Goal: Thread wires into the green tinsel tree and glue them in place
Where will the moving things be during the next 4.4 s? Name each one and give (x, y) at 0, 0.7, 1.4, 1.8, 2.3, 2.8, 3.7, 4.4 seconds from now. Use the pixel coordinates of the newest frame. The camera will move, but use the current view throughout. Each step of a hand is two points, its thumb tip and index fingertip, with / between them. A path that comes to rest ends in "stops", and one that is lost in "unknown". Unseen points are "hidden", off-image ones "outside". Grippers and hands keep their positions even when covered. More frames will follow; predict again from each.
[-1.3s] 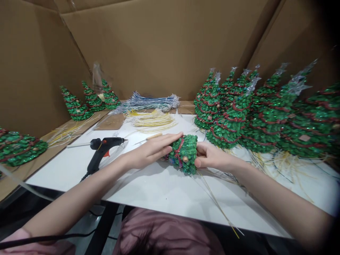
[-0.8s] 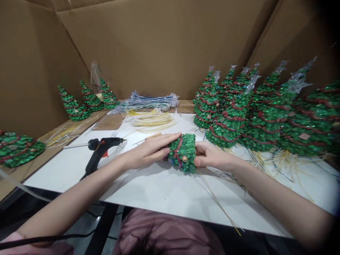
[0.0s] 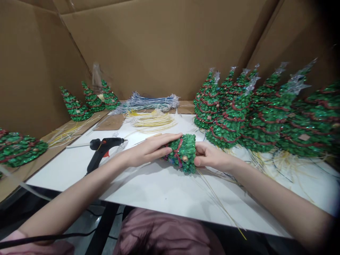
right hand: (194, 163)/(178, 156) (195, 163)/(182, 157) (196, 162)/(182, 157) (194, 162)/(182, 158) (195, 163)/(183, 160) (195, 163)/(190, 161) (194, 164)/(183, 162) (194, 164)/(180, 159)

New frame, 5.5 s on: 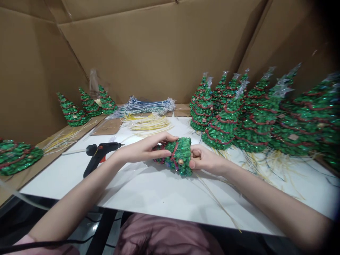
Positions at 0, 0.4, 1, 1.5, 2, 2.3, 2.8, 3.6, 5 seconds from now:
left hand: (170, 154)/(180, 142) (170, 155)/(179, 142) (168, 154)/(179, 141) (170, 154)/(179, 141) (171, 154)/(179, 142) (171, 155)/(179, 142) (179, 158)/(178, 144) (179, 158)/(178, 143) (167, 155)/(178, 141)
right hand: (190, 166)/(182, 164) (189, 166)/(189, 164) (189, 167)/(186, 164) (188, 167)/(183, 164) (188, 166)/(186, 164) (188, 166)/(187, 163) (188, 166)/(191, 163) (188, 166)/(186, 164) (188, 166)/(187, 166)

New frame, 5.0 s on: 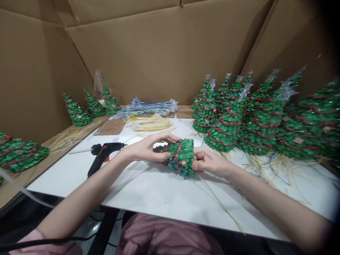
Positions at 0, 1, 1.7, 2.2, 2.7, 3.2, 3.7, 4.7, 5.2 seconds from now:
green Christmas tree with red garland: (177, 157) (177, 157) (177, 157) (177, 157) (177, 158) (179, 158) (180, 159) (180, 163) (180, 164)
right hand: (191, 167)/(190, 167) (193, 167)/(186, 167) (194, 167)/(188, 167) (194, 167)/(188, 167) (194, 168)/(190, 168) (195, 167)/(192, 166) (206, 167)/(193, 166) (209, 184)/(198, 172) unknown

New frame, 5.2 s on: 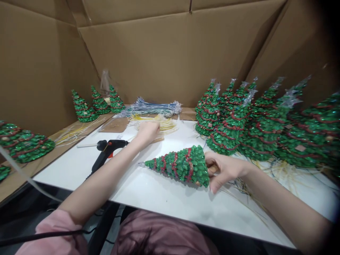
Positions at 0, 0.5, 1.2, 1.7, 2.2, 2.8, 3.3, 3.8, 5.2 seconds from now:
thin yellow wire: (159, 126) (160, 120) (160, 122) (161, 130) (164, 132) (177, 154) (182, 163) (181, 164) (179, 161)
left hand: (157, 128)/(158, 130) (157, 120)/(161, 121) (165, 119)/(166, 117) (168, 134)/(168, 131) (172, 130)/(172, 134) (176, 150)/(176, 151) (179, 161)/(178, 161) (180, 161)/(177, 162) (174, 162)/(183, 159)

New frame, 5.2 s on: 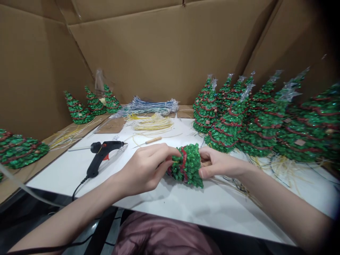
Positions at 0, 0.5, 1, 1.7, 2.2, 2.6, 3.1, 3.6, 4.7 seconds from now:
left hand: (169, 163)/(179, 159) (167, 161)/(181, 153) (173, 161)/(180, 152) (169, 154)/(175, 149) (172, 156)/(181, 149) (172, 156)/(174, 148) (169, 152)/(174, 145) (172, 155)/(179, 149) (170, 155)/(172, 146)

